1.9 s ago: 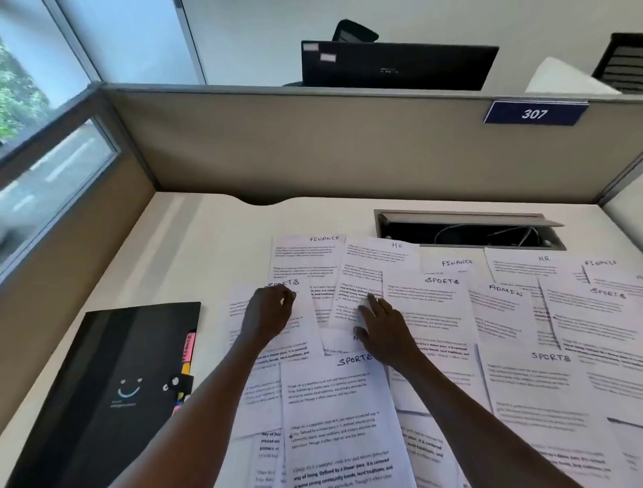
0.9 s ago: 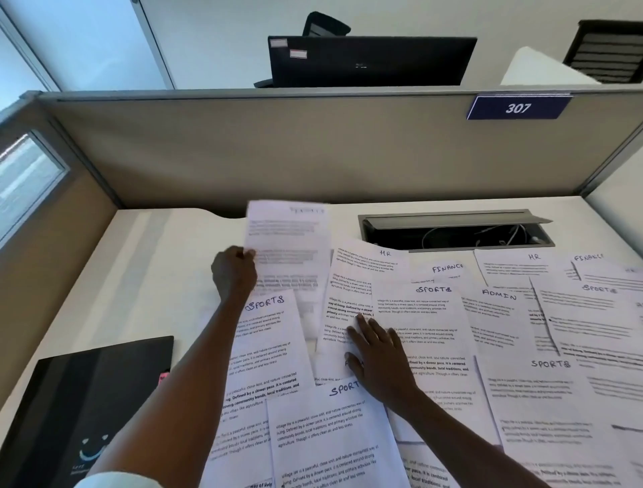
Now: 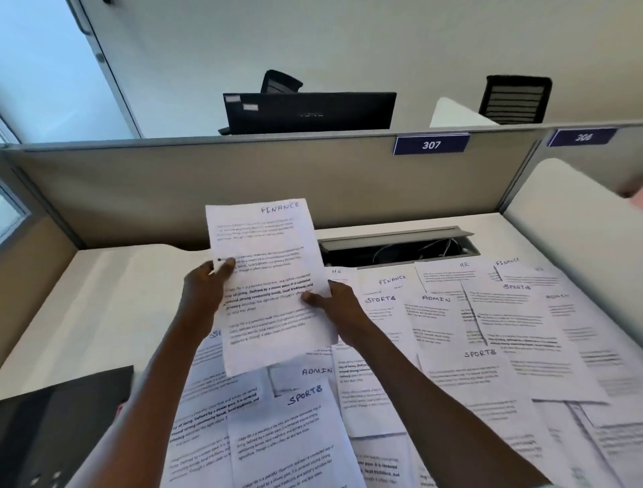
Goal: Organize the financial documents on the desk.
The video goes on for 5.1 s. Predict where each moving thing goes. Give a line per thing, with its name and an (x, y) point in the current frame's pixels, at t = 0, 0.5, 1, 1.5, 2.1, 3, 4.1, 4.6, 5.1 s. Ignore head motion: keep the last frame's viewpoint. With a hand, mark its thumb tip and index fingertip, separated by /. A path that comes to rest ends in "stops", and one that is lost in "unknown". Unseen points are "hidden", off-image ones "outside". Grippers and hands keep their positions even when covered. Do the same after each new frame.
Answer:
white sheet headed FINANCE: (269, 284) (293, 309) (305, 310) (303, 307) (287, 284) (283, 369) hidden hidden hidden
white sheet headed FINANCE: (388, 282) (383, 283) (382, 287) (383, 277) (409, 251) (358, 311) (358, 315) (400, 315) (420, 293)
left hand: (234, 261)/(238, 262) (267, 299)/(267, 291) (281, 297)/(280, 292) (276, 296)/(275, 289) (260, 277)/(263, 269) (295, 285)/(313, 291) (345, 340)/(327, 329) (395, 317)/(392, 310) (416, 292)/(409, 287)
right hand: (302, 298)/(304, 293) (386, 292)/(387, 293) (390, 285)/(409, 275) (399, 272)/(398, 262) (420, 212)/(425, 212) (384, 207)/(390, 208) (409, 339)/(414, 342) (442, 325)/(441, 317) (505, 280)/(505, 278)

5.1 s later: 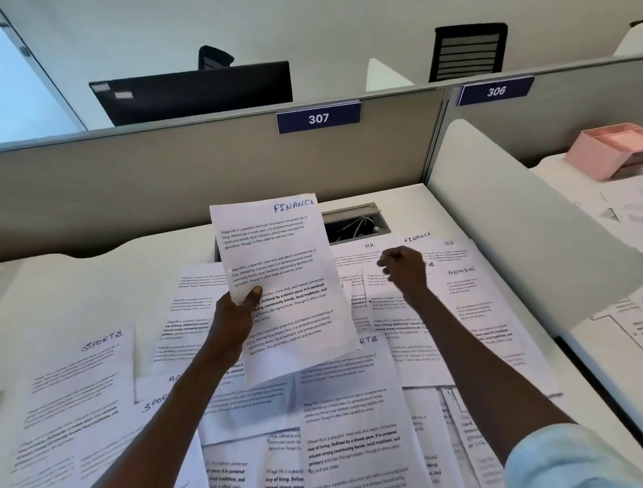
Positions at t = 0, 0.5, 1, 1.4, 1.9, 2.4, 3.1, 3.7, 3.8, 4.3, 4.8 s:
white sheet headed FINANCE: (282, 287) (304, 264) (308, 262) (301, 262) (278, 254) (188, 247) (118, 419) hidden hidden hidden hidden
white sheet headed FINANCE: (414, 240) (414, 244) (412, 247) (419, 249) (406, 215) (367, 161) (210, 318) (132, 319) (127, 319) (139, 365) (64, 346)
white sheet headed SPORTS: (168, 457) (168, 457) (168, 457) (168, 457) (168, 457) (168, 457) (168, 457) (168, 457) (168, 457) (168, 457) outside
left hand: (260, 289)/(261, 282) (281, 262)/(279, 257) (288, 261)/(286, 256) (280, 260)/(277, 256) (263, 262)/(263, 257) (173, 265)/(175, 256) (135, 332)/(154, 330) (83, 350)/(90, 345) (88, 358)/(77, 354) (103, 401)/(89, 399) (29, 381)/(24, 379)
right hand: (382, 262)/(380, 261) (420, 237)/(432, 233) (415, 240)/(425, 230) (424, 236)/(426, 228) (426, 184)/(427, 180) (397, 93)/(388, 82) (195, 179)/(209, 191) (171, 320)/(175, 304) (166, 322)/(174, 309) (162, 385)/(169, 367) (155, 447)/(185, 407)

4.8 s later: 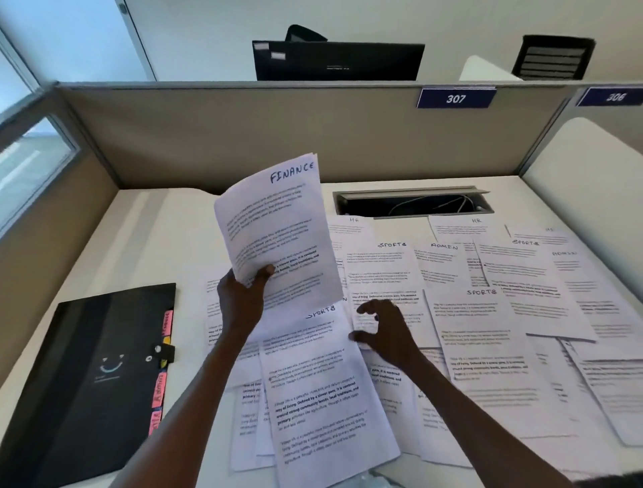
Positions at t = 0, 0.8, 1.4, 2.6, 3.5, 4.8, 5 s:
white sheet headed FINANCE: (281, 247) (289, 270) (307, 292) (273, 256) (266, 313) hidden hidden
white sheet headed FINANCE: (390, 387) (382, 374) (389, 376) (400, 307) (401, 297) (366, 272) (364, 311)
white sheet headed SPORTS: (323, 397) (346, 413) stops
left hand: (270, 265)/(259, 265) (283, 294)/(266, 291) (303, 324)/(282, 317) (270, 287)/(252, 290) (250, 329)/(236, 321) (361, 299)/(351, 296) (359, 323)/(340, 317)
right hand: (348, 337)/(359, 315) (374, 437)/(372, 379) (402, 404)/(394, 408) (471, 292)/(464, 294) (463, 326)/(456, 318) (414, 313)/(419, 300) (397, 327)/(405, 302)

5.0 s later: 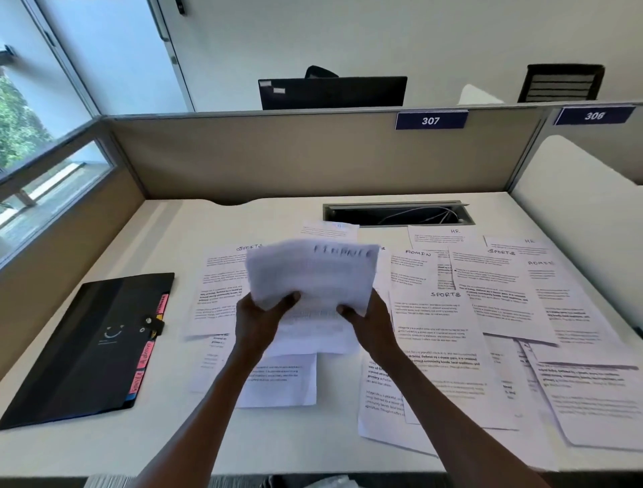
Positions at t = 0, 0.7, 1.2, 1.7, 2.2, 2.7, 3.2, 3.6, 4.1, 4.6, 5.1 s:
white sheet headed FINANCE: (311, 292) (306, 287) (308, 299) (321, 302) (332, 313) (343, 317) (345, 312) (330, 295) (335, 279) (305, 275) (302, 292)
white sheet headed FINANCE: (527, 374) (527, 374) (527, 374) (527, 374) (527, 374) (527, 374) (521, 369) (515, 367) (532, 304) (464, 287) (421, 345)
white sheet headed SPORTS: (449, 352) (449, 352) (445, 353) (437, 351) stops
left hand: (297, 295)/(284, 291) (282, 303)/(274, 303) (288, 311)/(281, 312) (303, 314)/(294, 312) (315, 321)/(306, 320) (326, 327)/(317, 325) (328, 323)/(320, 321) (312, 308)/(304, 305) (317, 294)/(310, 290) (290, 293)/(283, 291) (288, 304)/(279, 300)
right hand: (338, 306)/(350, 286) (339, 327)/(348, 304) (438, 421)/(426, 353) (441, 427)/(434, 355) (509, 431)/(512, 389) (533, 428)/(496, 384) (531, 404)/(513, 395) (551, 374)/(535, 366) (592, 246)/(575, 244) (525, 291)/(509, 277) (477, 392)/(472, 372)

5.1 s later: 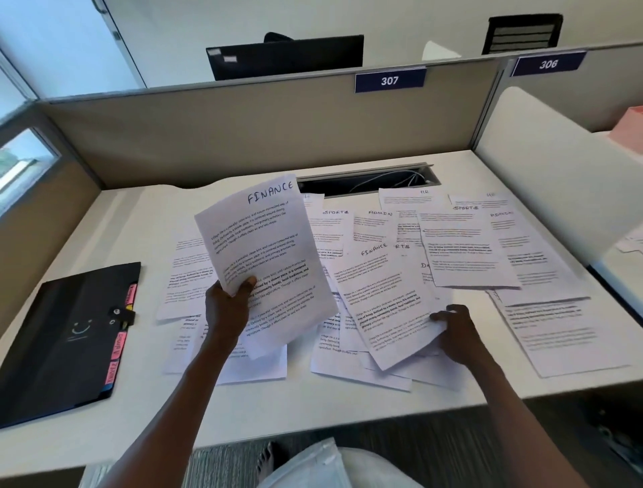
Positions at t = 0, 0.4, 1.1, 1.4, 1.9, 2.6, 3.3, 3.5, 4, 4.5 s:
white sheet headed FINANCE: (267, 264) (268, 274) (266, 273) (261, 275) (234, 289) hidden hidden hidden hidden hidden
white sheet headed FINANCE: (387, 302) (384, 301) (383, 297) (373, 232) (292, 291) (292, 254) (291, 222) (294, 269) (301, 246) (300, 245)
left hand: (253, 277)/(245, 275) (255, 278)/(249, 275) (249, 278)/(244, 276) (243, 278)/(238, 275) (265, 301)/(259, 294) (250, 251)/(273, 273) (271, 245)/(265, 248) (284, 277)/(268, 279) (289, 268)/(273, 269) (288, 264)/(280, 264)
right hand: (444, 340)/(440, 323) (430, 319)/(441, 311) (429, 305)/(431, 302) (425, 268)/(427, 260) (354, 299)/(358, 293) (332, 255)/(339, 253) (333, 234)/(342, 231) (324, 278)/(337, 271) (333, 265)/(341, 250) (332, 268)/(334, 252)

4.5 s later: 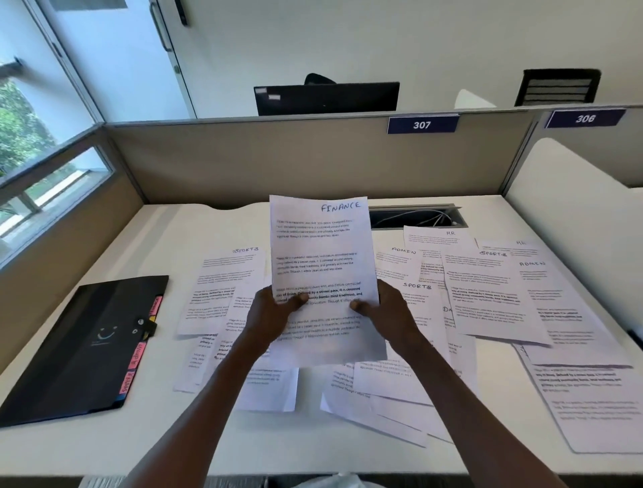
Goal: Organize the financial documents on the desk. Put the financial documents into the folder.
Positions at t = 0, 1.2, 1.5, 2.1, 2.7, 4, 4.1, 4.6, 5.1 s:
white sheet headed FINANCE: (323, 280) (315, 279) (274, 273) (240, 292) (218, 284) (95, 306) (87, 320) (67, 375) hidden
black expanding folder with smiley face: (92, 345) (92, 345) (92, 345) (92, 345) (87, 347) (59, 346) (57, 345) (64, 342) (54, 344)
left hand: (309, 295)/(301, 293) (290, 305)/(282, 304) (251, 288)/(249, 291) (124, 303)/(125, 301) (146, 330)/(115, 320) (78, 302)/(66, 284) (77, 302)/(64, 283) (77, 308)/(63, 286) (126, 300)/(122, 290)
right hand: (352, 303)/(356, 287) (342, 318)/(344, 300) (300, 292)/(308, 281) (260, 298)/(267, 294) (240, 287)/(248, 284) (119, 294)/(127, 287) (104, 304)/(116, 292) (72, 334)/(86, 323) (187, 304)/(184, 309)

